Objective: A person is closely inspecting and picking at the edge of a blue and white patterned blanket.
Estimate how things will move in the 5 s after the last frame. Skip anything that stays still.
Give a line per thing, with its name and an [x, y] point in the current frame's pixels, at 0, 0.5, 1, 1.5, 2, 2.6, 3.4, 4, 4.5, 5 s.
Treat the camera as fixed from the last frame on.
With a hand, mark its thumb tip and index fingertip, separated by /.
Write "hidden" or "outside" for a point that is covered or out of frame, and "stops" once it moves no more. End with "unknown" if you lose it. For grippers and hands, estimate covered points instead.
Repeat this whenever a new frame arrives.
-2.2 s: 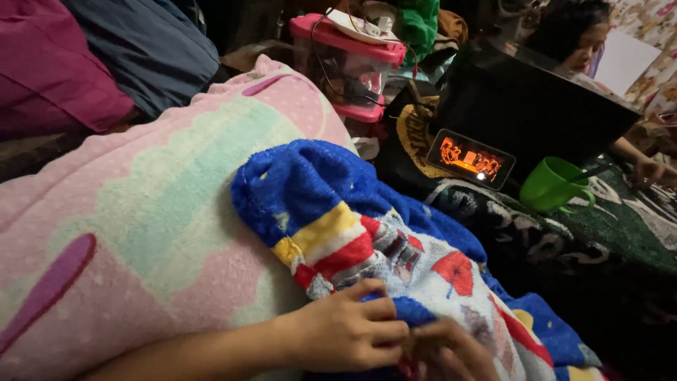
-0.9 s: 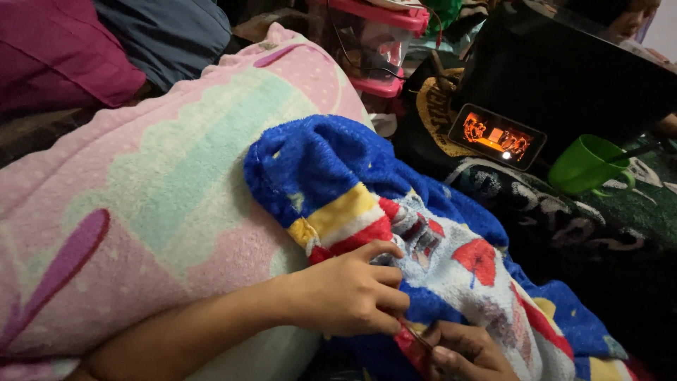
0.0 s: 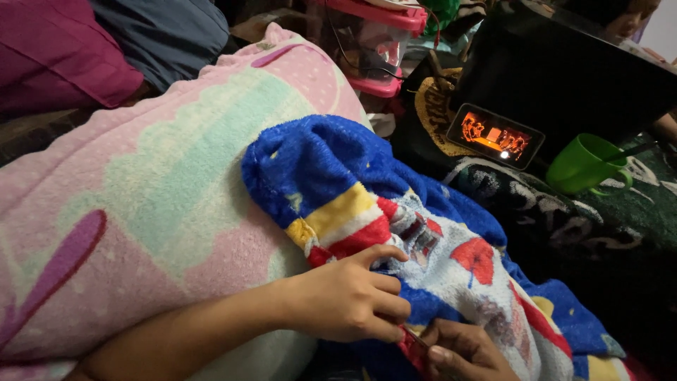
small metal thread snips: [417, 339] [421, 342] [417, 332] hidden hidden hidden hidden [428, 350] [426, 341] [421, 337]
left hand: [409, 326]/[390, 333] [408, 333]/[392, 336] [409, 335]/[393, 340] [386, 271]/[370, 281] [409, 307]/[434, 256] [410, 310]/[399, 316] [404, 320]/[392, 316] [403, 316]/[390, 315] [406, 320]/[395, 319] [407, 327]/[401, 322]
right hand: [429, 349]/[424, 359] [432, 356]/[422, 358] [429, 341]/[422, 349] [411, 359]/[430, 330] [428, 366]/[429, 329] [412, 363]/[412, 310] [437, 340]/[422, 324] [432, 340]/[397, 333] [433, 342]/[397, 326] [427, 342]/[412, 328]

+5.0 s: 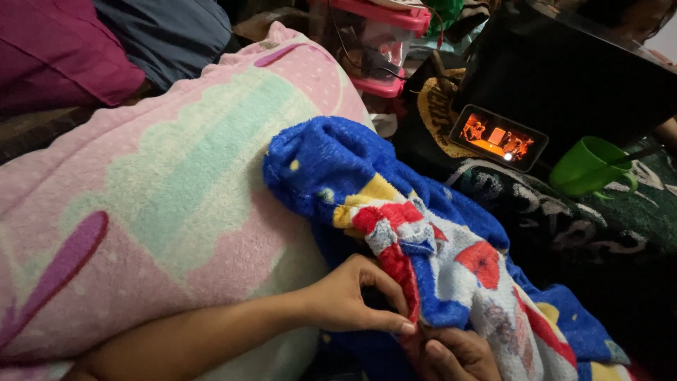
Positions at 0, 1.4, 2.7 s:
left hand: [414, 333]/[407, 328] [412, 336]/[405, 330] [389, 292]/[391, 303]
right hand: [432, 346]/[416, 332] [435, 340]/[416, 348] [392, 374]/[397, 313]

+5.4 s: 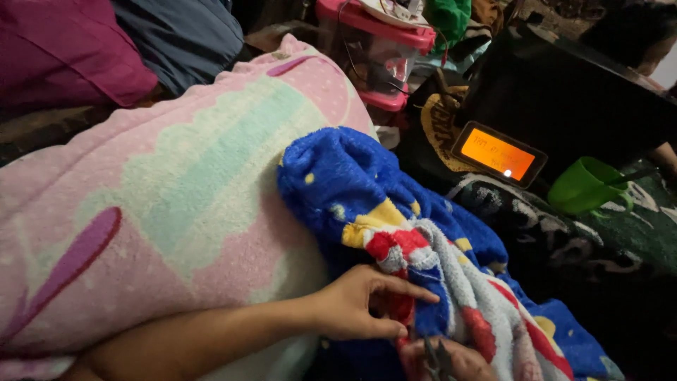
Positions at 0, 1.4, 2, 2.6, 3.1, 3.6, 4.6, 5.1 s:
left hand: [406, 334]/[438, 301] [413, 343]/[443, 309] [407, 342]/[446, 309] stops
right hand: [452, 352]/[412, 348] [428, 362]/[416, 378] [439, 359]/[422, 378] [431, 359]/[414, 378] [433, 358]/[414, 372] [429, 358]/[413, 366] [442, 355]/[408, 367] [429, 358]/[409, 366]

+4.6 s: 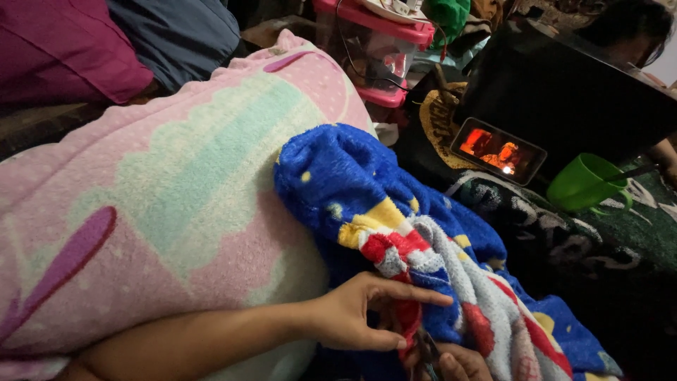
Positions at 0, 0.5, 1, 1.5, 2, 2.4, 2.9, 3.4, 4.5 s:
left hand: [407, 344]/[449, 302] [408, 346]/[450, 301] [406, 342]/[451, 302] [410, 311]/[435, 300] [421, 330]/[395, 323] [399, 328]/[394, 326] [411, 333]/[393, 327] stops
right hand: [441, 353]/[407, 364] [428, 355]/[408, 363] [433, 348]/[469, 323] [430, 341]/[406, 328] [408, 380]/[406, 340] [408, 380]/[406, 347] [410, 378]/[405, 352] [410, 371]/[405, 340] [408, 372]/[404, 344]

